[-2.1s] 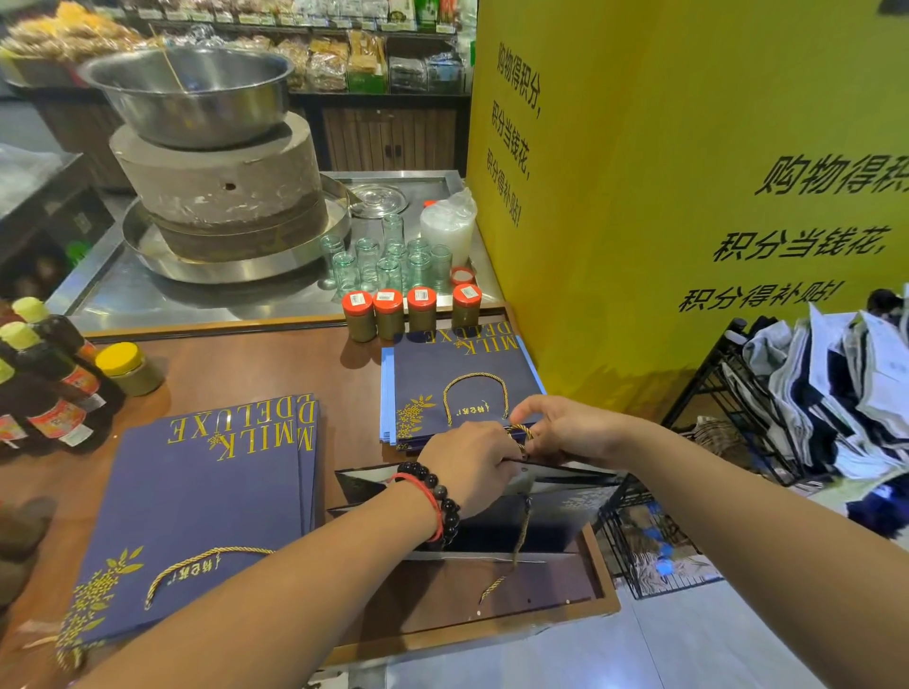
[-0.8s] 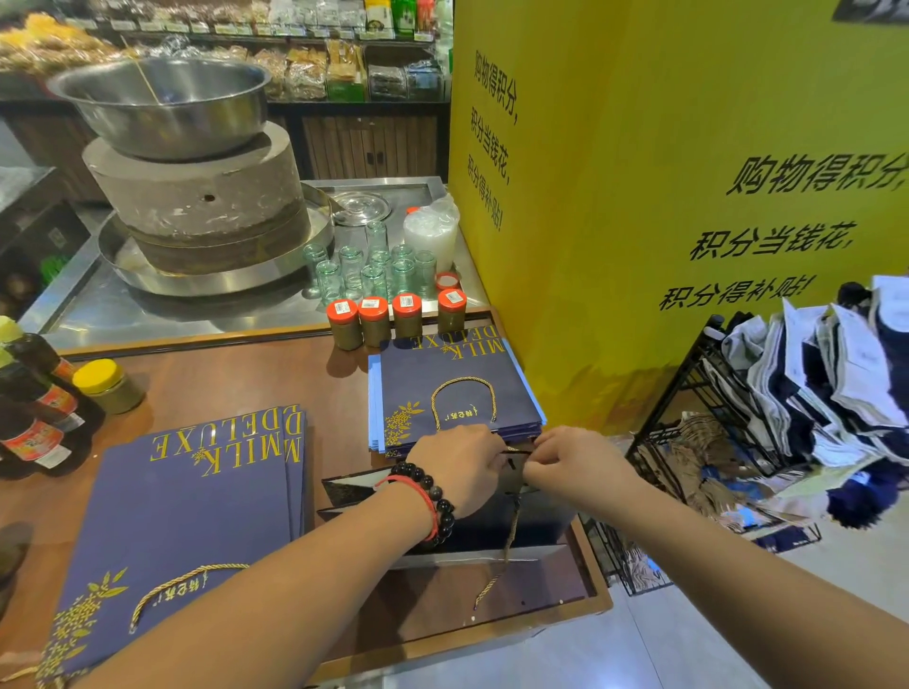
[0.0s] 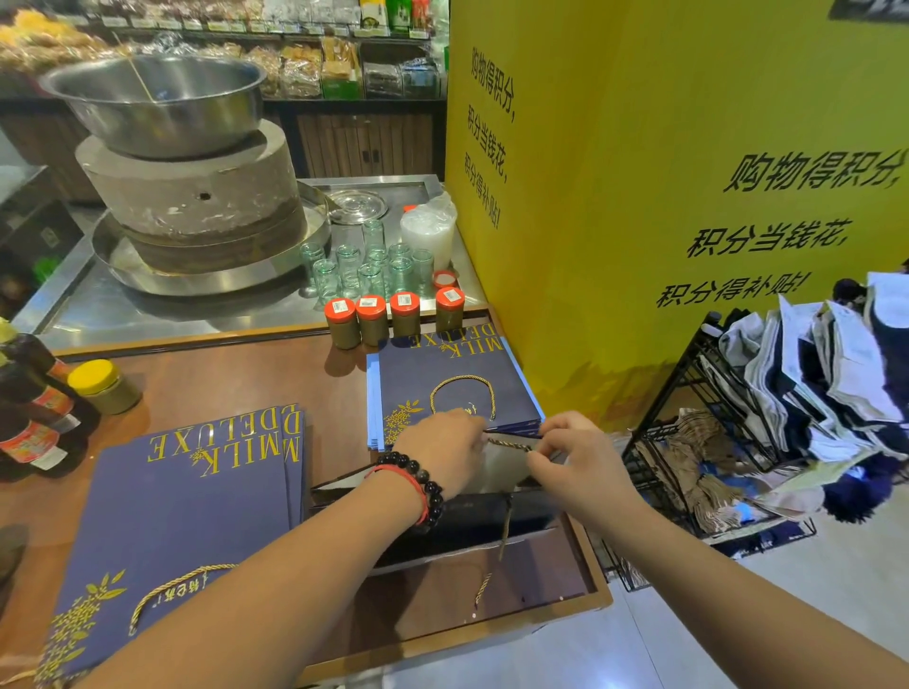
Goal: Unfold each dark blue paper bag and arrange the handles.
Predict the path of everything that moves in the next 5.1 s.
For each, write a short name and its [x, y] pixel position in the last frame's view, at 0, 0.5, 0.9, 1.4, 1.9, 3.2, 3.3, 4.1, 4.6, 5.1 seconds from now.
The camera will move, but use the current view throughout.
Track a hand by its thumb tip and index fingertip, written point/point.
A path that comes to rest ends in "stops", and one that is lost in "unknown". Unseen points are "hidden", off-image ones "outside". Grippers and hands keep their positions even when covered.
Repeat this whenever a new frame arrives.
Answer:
dark blue paper bag with gold rope handles: [462, 514] [458, 489] [459, 479] [460, 481] [461, 478] [461, 457] [461, 457] [466, 464] [460, 475] [437, 501]
left hand: [480, 431]/[475, 444] [424, 454]/[414, 459] [409, 447]/[414, 438] [404, 449]/[400, 449] [406, 444]/[404, 441] [410, 441]/[415, 436] [410, 441]/[415, 436] [399, 471]/[409, 465] [407, 489]/[408, 478] [396, 483]/[418, 468]
right hand: [532, 457]/[538, 474] [558, 433]/[551, 440] [606, 433]/[597, 434] [503, 540]/[497, 550] [570, 650]/[565, 650] [417, 473]/[420, 466] [418, 473]/[420, 466] [412, 473]/[423, 479] [422, 481]/[399, 493] [433, 442]/[442, 467]

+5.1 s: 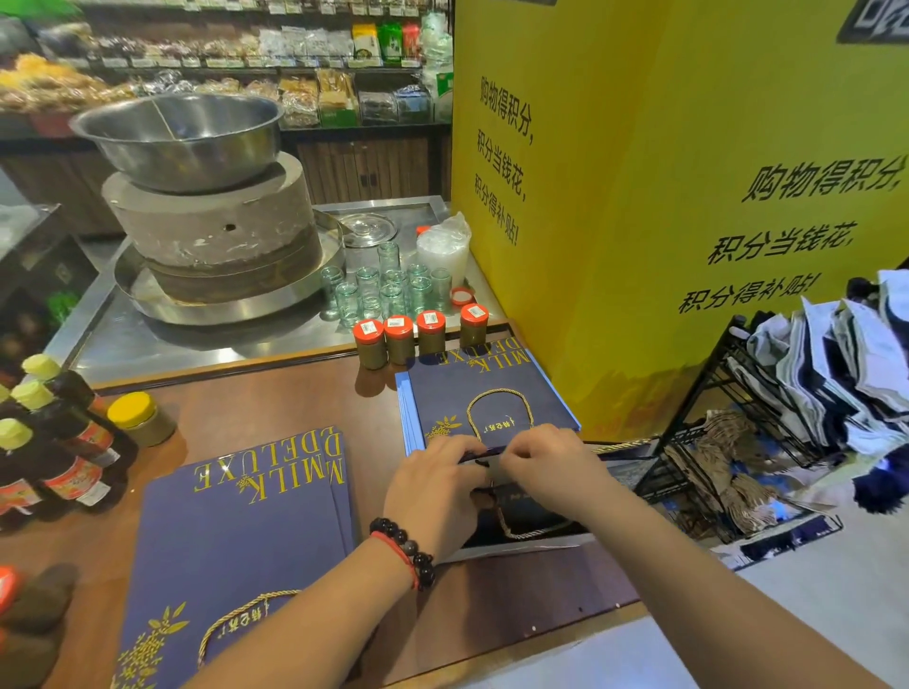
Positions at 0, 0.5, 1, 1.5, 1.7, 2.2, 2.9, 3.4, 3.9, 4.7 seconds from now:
dark blue paper bag with gold rope handles: [514, 511] [516, 525] [513, 507] [533, 490] [526, 493] [502, 505] [532, 500] [534, 488] [530, 480] [528, 522]
left hand: [471, 496]/[491, 480] [475, 500]/[475, 502] [471, 488]/[478, 479] [471, 482]/[477, 483] [470, 476]/[474, 474] [470, 475]/[471, 473] [476, 485]/[472, 483] [474, 477]/[471, 477] [477, 466]/[475, 443] [506, 609]/[507, 599]
right hand: [505, 454]/[516, 478] [493, 488]/[493, 499] [548, 423]/[541, 421] [468, 500]/[464, 515] [456, 583]/[439, 589] [509, 469]/[504, 473] [590, 391]/[583, 380] [618, 364]/[604, 364] [576, 400]/[577, 384] [603, 557]/[578, 547]

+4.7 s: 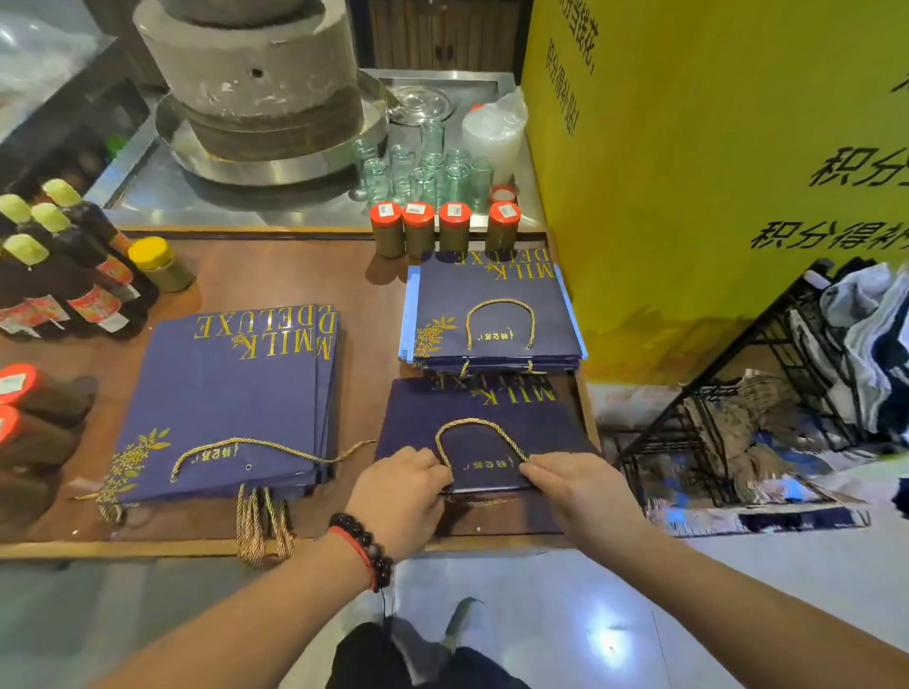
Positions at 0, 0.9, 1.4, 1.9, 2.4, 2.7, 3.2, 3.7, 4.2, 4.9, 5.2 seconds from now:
dark blue paper bag with gold rope handles: [480, 433] [471, 466] [470, 466] [468, 467] [480, 496] [480, 462] [499, 390] [496, 335] [493, 315] stops
left hand: [432, 507]/[437, 498] [444, 622]/[451, 550] [400, 603]/[427, 550] [399, 542]/[389, 523] [392, 564]/[389, 543] [384, 550]/[383, 528] [425, 453]/[423, 432] [429, 371]/[404, 357] [447, 365]/[436, 352] [403, 372]/[399, 357] [293, 399]/[290, 387]
right hand: [549, 485]/[528, 470] [478, 637]/[471, 564] [563, 646]/[546, 567] [551, 542]/[551, 542] [580, 570]/[572, 564] [589, 560]/[587, 543] [591, 455]/[592, 447] [578, 378]/[576, 375] [566, 362]/[568, 355] [491, 354]/[487, 342] [365, 402]/[372, 391]

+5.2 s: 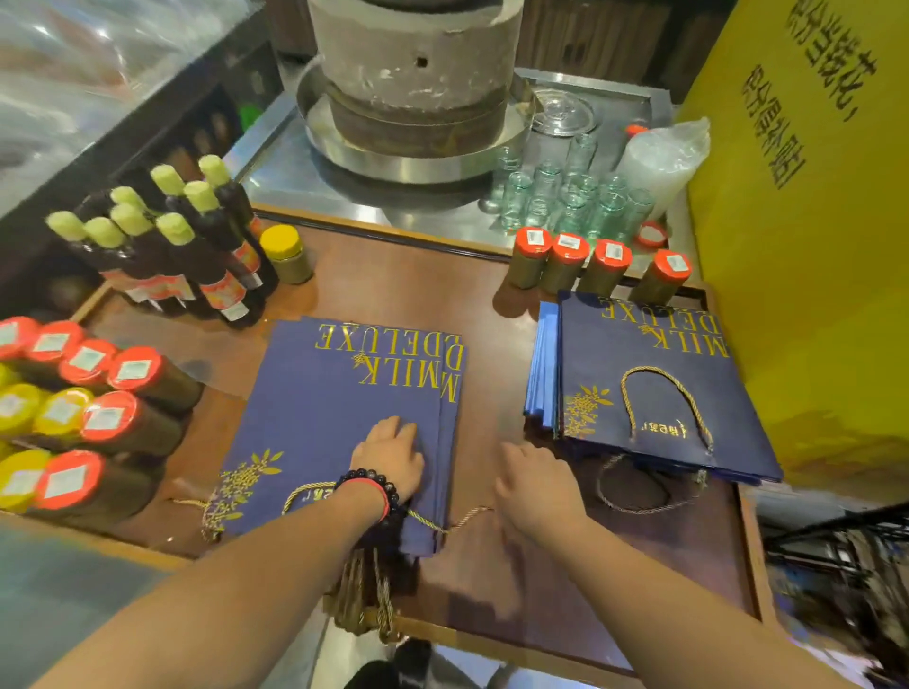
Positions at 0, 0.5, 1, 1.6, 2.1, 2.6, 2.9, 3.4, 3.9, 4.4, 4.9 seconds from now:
dark blue paper bag with gold rope handles: [341, 419] [342, 420] [353, 424] [540, 593] [653, 685] [674, 625] [666, 586] [668, 566] [671, 570] [682, 585] [682, 598]
left hand: [415, 447]/[409, 428] [258, 456]/[244, 458] [263, 464]/[274, 376] [434, 638]/[449, 511] outside/[607, 618] [689, 567]/[655, 550] [697, 525]/[662, 518] [730, 510]/[708, 494] [766, 527]/[742, 530] [759, 541]/[744, 542] [767, 540]/[739, 546]
right hand: [502, 475]/[506, 459] [410, 478]/[431, 475] [452, 454]/[453, 452] [649, 596]/[642, 600] outside outside outside outside [780, 497]/[791, 495] [769, 534]/[768, 544] [790, 554]/[783, 557]

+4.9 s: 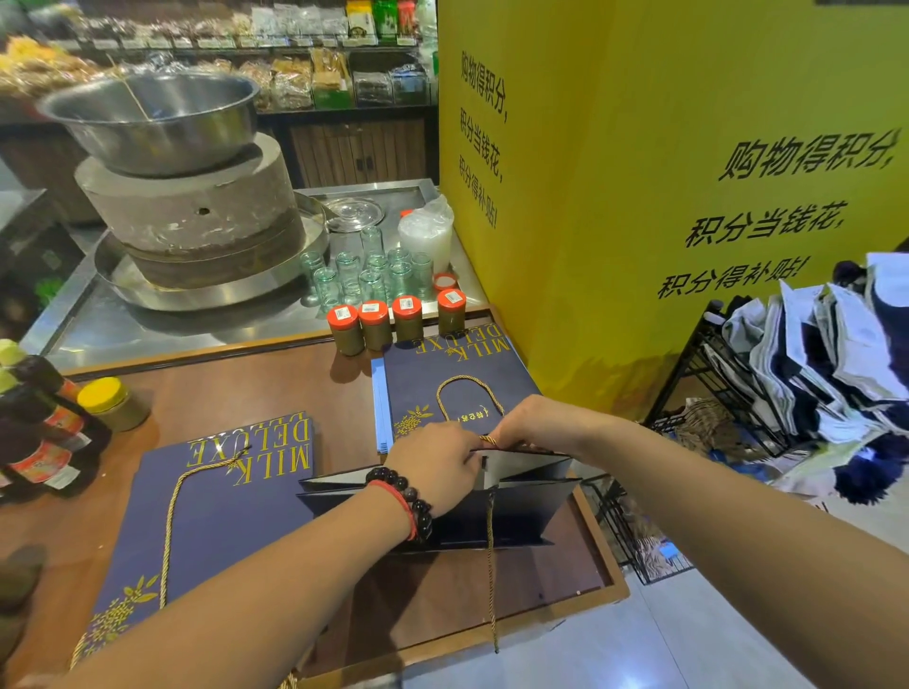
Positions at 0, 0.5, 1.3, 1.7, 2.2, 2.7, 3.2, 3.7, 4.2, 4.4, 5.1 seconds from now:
dark blue paper bag with gold rope handles: [462, 511] [463, 517] [453, 528] [449, 514] [445, 492] [433, 486] [440, 474] [442, 477] [443, 471] [436, 464] [435, 456]
left hand: [479, 444]/[476, 457] [478, 448]/[471, 467] [461, 442]/[461, 454] [459, 435]/[452, 449] [412, 463]/[406, 469] [384, 459]/[384, 456] [377, 451]/[378, 447] [374, 453]/[377, 450] [373, 466]/[378, 465] [374, 464]/[379, 462] [376, 456]/[381, 459]
right hand: [494, 446]/[497, 451] [491, 456]/[501, 473] [494, 474]/[511, 488] [522, 462]/[518, 464] [530, 428]/[524, 433] [477, 474]/[479, 459] [568, 577]/[569, 597] [595, 620]/[596, 634] [412, 503]/[414, 499] [402, 477]/[405, 472] [397, 471]/[396, 466]

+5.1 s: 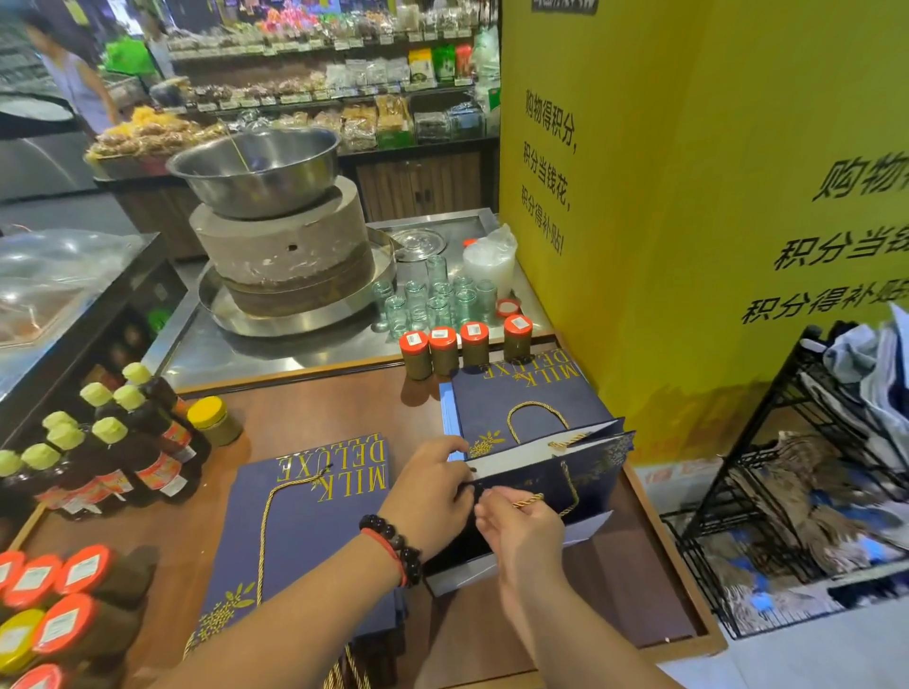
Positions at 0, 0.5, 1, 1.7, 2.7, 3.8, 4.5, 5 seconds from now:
dark blue paper bag with gold rope handles: [523, 483] [522, 488] [512, 513] [519, 520] [531, 502] [548, 536] [556, 549] [527, 570]
left hand: [466, 480]/[469, 483] [477, 481]/[472, 475] [477, 509]/[475, 500] [472, 508]/[476, 503] [470, 495]/[466, 492] [471, 509]/[480, 493] [485, 534]/[490, 528] outside/[494, 672]
right hand: [485, 496]/[484, 491] [484, 496]/[470, 509] [501, 453]/[510, 473] [521, 436]/[516, 447] [452, 589]/[473, 613] [549, 493]/[568, 506] [596, 530]/[575, 500] [615, 661]/[587, 632]

